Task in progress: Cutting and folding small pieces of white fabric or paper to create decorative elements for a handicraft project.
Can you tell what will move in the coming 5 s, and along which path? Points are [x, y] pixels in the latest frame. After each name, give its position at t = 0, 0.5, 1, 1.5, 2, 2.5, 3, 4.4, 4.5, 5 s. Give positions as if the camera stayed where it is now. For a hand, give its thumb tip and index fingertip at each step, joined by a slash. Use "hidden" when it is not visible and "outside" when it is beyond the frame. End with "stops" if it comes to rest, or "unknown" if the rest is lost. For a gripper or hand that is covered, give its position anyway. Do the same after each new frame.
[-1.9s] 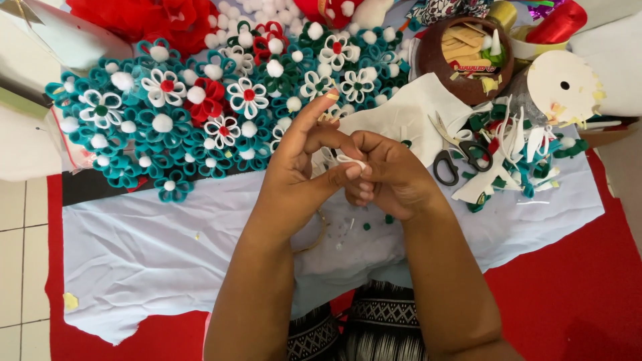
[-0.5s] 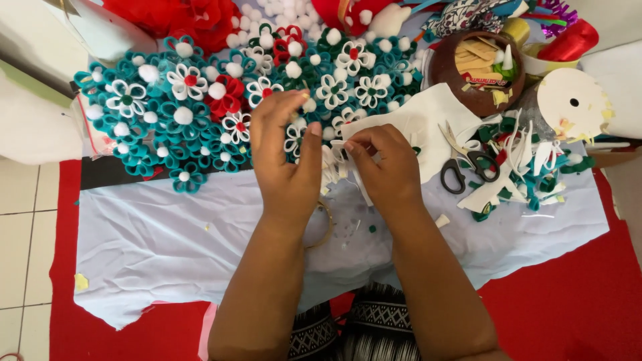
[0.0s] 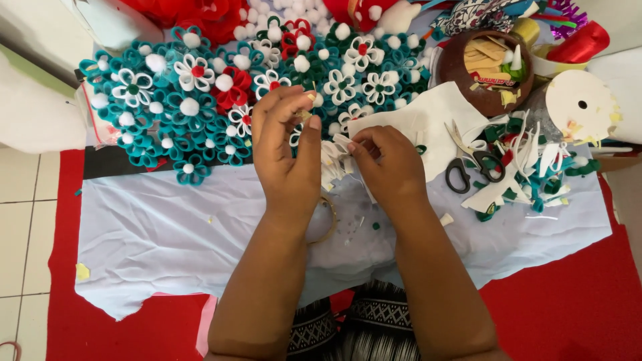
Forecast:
small white felt loop: [343, 141] [348, 137] [346, 157] [343, 150] [345, 155] [340, 158] [341, 150] [343, 145] [338, 153] [344, 166]
right hand: [351, 142]/[355, 143] [359, 139]/[359, 140] [350, 163]/[354, 159] [348, 159]/[354, 157] [344, 167]/[355, 161] [335, 165]/[341, 152] [346, 152]/[349, 148] [354, 143]/[353, 144] [349, 150]/[347, 148] [347, 176]/[358, 177]

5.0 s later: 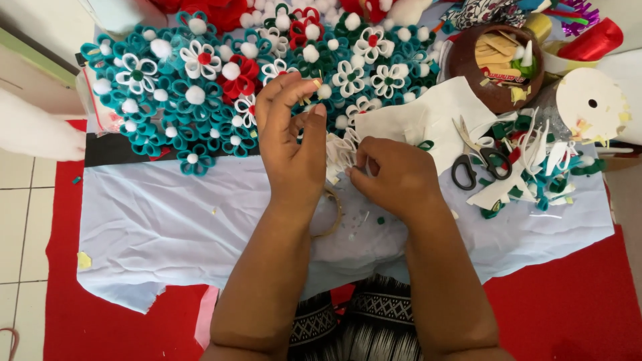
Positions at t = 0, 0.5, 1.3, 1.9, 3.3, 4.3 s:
small white felt loop: [350, 157] [350, 157] [359, 171] [359, 156] [344, 169] hidden
left hand: [313, 106]/[315, 86] [318, 109]/[321, 88] [323, 110]/[326, 89] [306, 108]/[309, 95] [317, 108]/[324, 93] [281, 110]/[282, 102]
right hand: [353, 167]/[364, 169] [353, 166]/[363, 164] [371, 175]/[372, 170] [361, 159]/[365, 152] [344, 178]/[360, 179] [360, 182]/[327, 175]

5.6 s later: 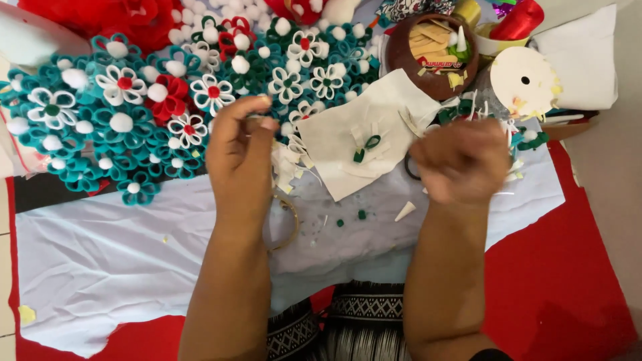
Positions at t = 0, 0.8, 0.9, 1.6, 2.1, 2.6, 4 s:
narrow white felt strip: hidden [399, 146] [381, 162] [333, 133] [333, 134] [335, 132] [321, 137]
left hand: [266, 120]/[267, 102] [299, 128]/[302, 104] [313, 137]/[310, 106] [311, 139]/[293, 100] [309, 134]/[305, 102] [311, 133]/[307, 108] [315, 132]/[305, 101]
right hand: [413, 166]/[451, 145] [416, 137]/[421, 130] [394, 147]/[391, 140] [356, 134]/[368, 132] [386, 135]/[401, 129] [498, 109]/[535, 104] [334, 126]/[327, 119]

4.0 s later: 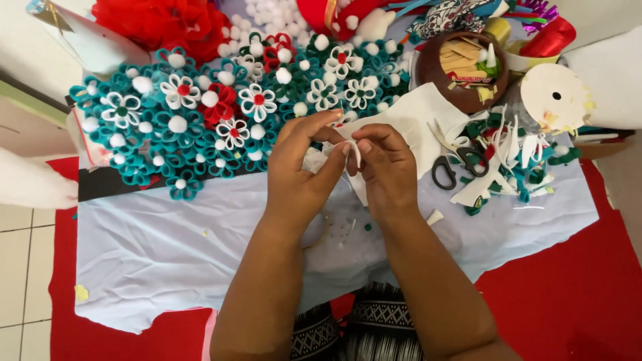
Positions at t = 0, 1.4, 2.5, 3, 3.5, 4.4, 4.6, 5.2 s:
right hand: [363, 139]/[357, 132] [367, 131]/[363, 129] [377, 133]/[369, 134] [358, 140]/[354, 139] [342, 156]/[343, 153] [347, 149]/[344, 149] [346, 149]/[343, 149] [354, 141]/[351, 136]

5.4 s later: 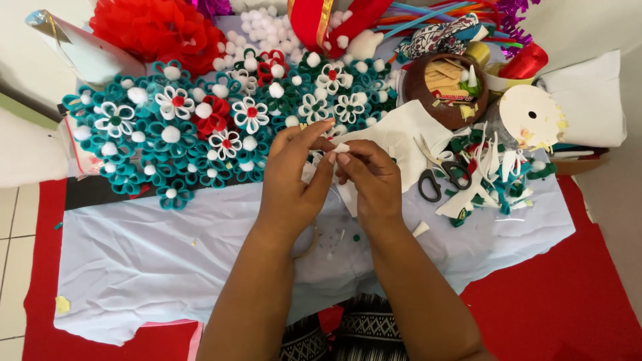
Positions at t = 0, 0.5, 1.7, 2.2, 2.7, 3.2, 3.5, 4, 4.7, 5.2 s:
narrow white felt strip: [341, 148] [343, 150] [359, 150] [331, 150] stops
left hand: [330, 153]/[332, 122] [335, 157]/[336, 122] [322, 176]/[356, 155] [318, 153]/[323, 115] [330, 156]/[334, 121] [324, 157]/[328, 121] [325, 158]/[329, 120] [328, 159]/[335, 116] [330, 149]/[324, 111] [327, 152]/[323, 118]
right hand: [344, 154]/[340, 148] [349, 150]/[345, 142] [370, 151]/[362, 147] [353, 151]/[349, 147] [349, 151]/[347, 151] [344, 152]/[341, 152] [343, 152]/[340, 152] [342, 152]/[340, 147] [345, 151]/[341, 153] [341, 155]/[340, 153]

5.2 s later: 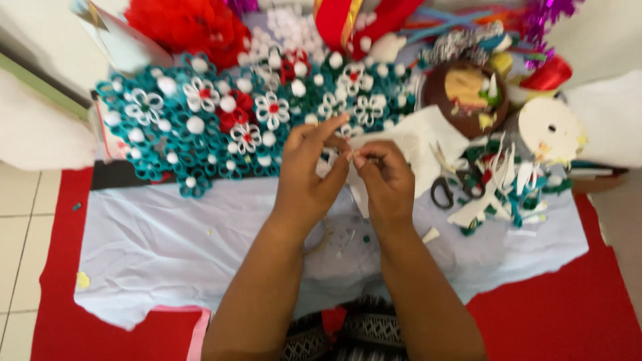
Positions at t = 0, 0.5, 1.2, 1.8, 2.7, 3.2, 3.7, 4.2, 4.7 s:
narrow white felt strip: [352, 153] [354, 162] [352, 163] [359, 163] [369, 175] [360, 158] [354, 154] [330, 161] [332, 161]
left hand: [347, 151]/[345, 118] [349, 163]/[359, 132] [347, 161]/[358, 132] [354, 160]/[361, 136] [366, 174]/[357, 124] [359, 160]/[353, 122] [347, 149]/[352, 120] [288, 132]/[287, 113] [294, 131]/[299, 116]
right hand: [359, 155]/[359, 153] [363, 158]/[354, 163] [361, 158]/[351, 169] [362, 158]/[356, 165] [368, 169]/[364, 171] [370, 151]/[360, 153] [362, 150]/[354, 151] [338, 153]/[339, 152] [352, 154]/[347, 148]

